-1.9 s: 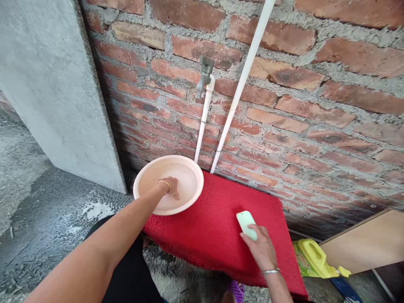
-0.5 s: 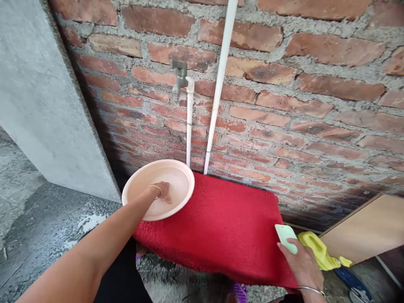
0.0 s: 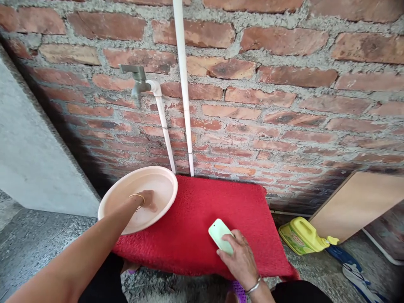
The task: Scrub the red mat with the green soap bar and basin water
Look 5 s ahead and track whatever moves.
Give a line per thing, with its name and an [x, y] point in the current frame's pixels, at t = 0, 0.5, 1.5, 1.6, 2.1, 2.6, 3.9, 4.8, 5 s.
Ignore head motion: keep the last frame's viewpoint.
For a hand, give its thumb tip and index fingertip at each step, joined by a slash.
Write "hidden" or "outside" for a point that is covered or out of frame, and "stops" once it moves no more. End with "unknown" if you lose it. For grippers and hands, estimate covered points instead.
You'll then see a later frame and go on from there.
green soap bar: [222, 237] [276, 233] [272, 221] [275, 224] [184, 218] [273, 217] [262, 210] [266, 204] [263, 205]
right hand: [222, 249]/[220, 240] [270, 238]/[275, 234] [265, 224]/[270, 223] [268, 227]/[274, 225] [186, 231]/[185, 222] [265, 220]/[272, 220] [251, 212]/[257, 212] [259, 207]/[265, 207] [256, 208]/[262, 208]

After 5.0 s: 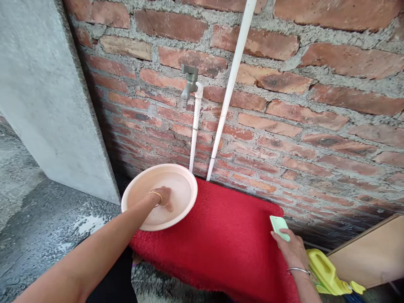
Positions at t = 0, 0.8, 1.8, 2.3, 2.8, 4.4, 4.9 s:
green soap bar: [280, 228] [244, 203] [203, 195] [287, 216] [227, 191] [205, 201] [290, 229]
right hand: [274, 230]/[278, 231] [242, 212]/[244, 208] [202, 205]/[204, 198] [280, 216]/[283, 218] [224, 198]/[226, 195] [202, 211]/[205, 206] [283, 231]/[287, 232]

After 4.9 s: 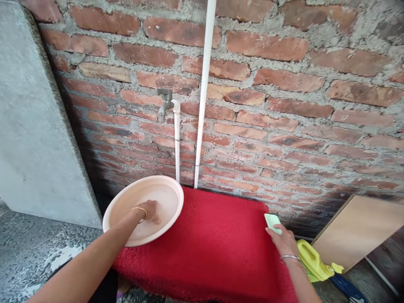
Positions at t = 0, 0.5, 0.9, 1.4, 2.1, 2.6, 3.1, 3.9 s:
green soap bar: [273, 223] [233, 234] [236, 244] [209, 217] [200, 205] [192, 197] [249, 210] [225, 217]
left hand: [157, 223]/[155, 211] [165, 208]/[168, 202] [233, 268]/[237, 234] [211, 227]/[205, 210] [206, 212]/[200, 202] [198, 202]/[191, 194] [256, 220]/[246, 205] [233, 226]/[223, 212]
right hand: [268, 226]/[272, 227] [236, 247]/[233, 236] [236, 257]/[239, 251] [247, 239]/[245, 235] [270, 235]/[271, 237] [266, 236]/[268, 238] [282, 237]/[274, 239] [283, 239]/[274, 240]

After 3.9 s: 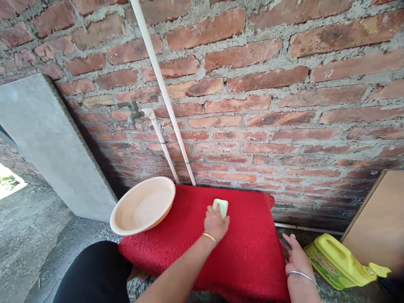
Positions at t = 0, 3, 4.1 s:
green soap bar: [220, 210] [210, 240] [213, 227]
left hand: [228, 218]/[218, 205] [213, 259]/[208, 233] [217, 244]/[210, 223]
right hand: [289, 232]/[282, 233] [273, 235]/[281, 240] [272, 234]/[285, 242]

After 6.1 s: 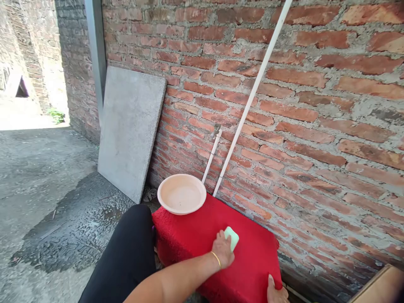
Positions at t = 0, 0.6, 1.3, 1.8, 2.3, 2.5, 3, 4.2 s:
green soap bar: [230, 239] [222, 241] [218, 247] [203, 218] [215, 210] [210, 209] [210, 204] [219, 210]
left hand: [232, 257]/[229, 238] [223, 261]/[220, 239] [218, 268]/[217, 244] [207, 228]/[204, 215] [220, 222]/[215, 212] [215, 218]/[211, 208] [215, 210]/[211, 204] [224, 220]/[219, 211]
right hand: [274, 274]/[281, 289] [274, 273]/[281, 289] [274, 273]/[281, 291] [240, 255]/[249, 247] [238, 256]/[247, 248] stops

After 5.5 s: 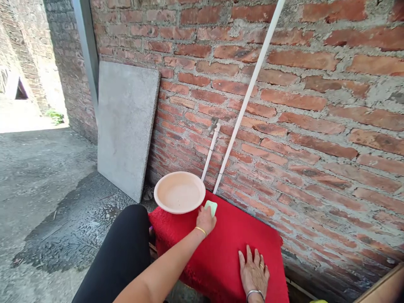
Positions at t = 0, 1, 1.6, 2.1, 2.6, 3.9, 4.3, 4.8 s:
green soap bar: [210, 209] [232, 233] [228, 236] [213, 227] [198, 224] [216, 230] [212, 219] [221, 221]
left hand: [215, 219]/[211, 209] [232, 244]/[229, 227] [228, 250]/[225, 230] [215, 243]/[212, 225] [201, 234]/[199, 219] [217, 246]/[214, 227] [216, 232]/[212, 218] [224, 233]/[220, 220]

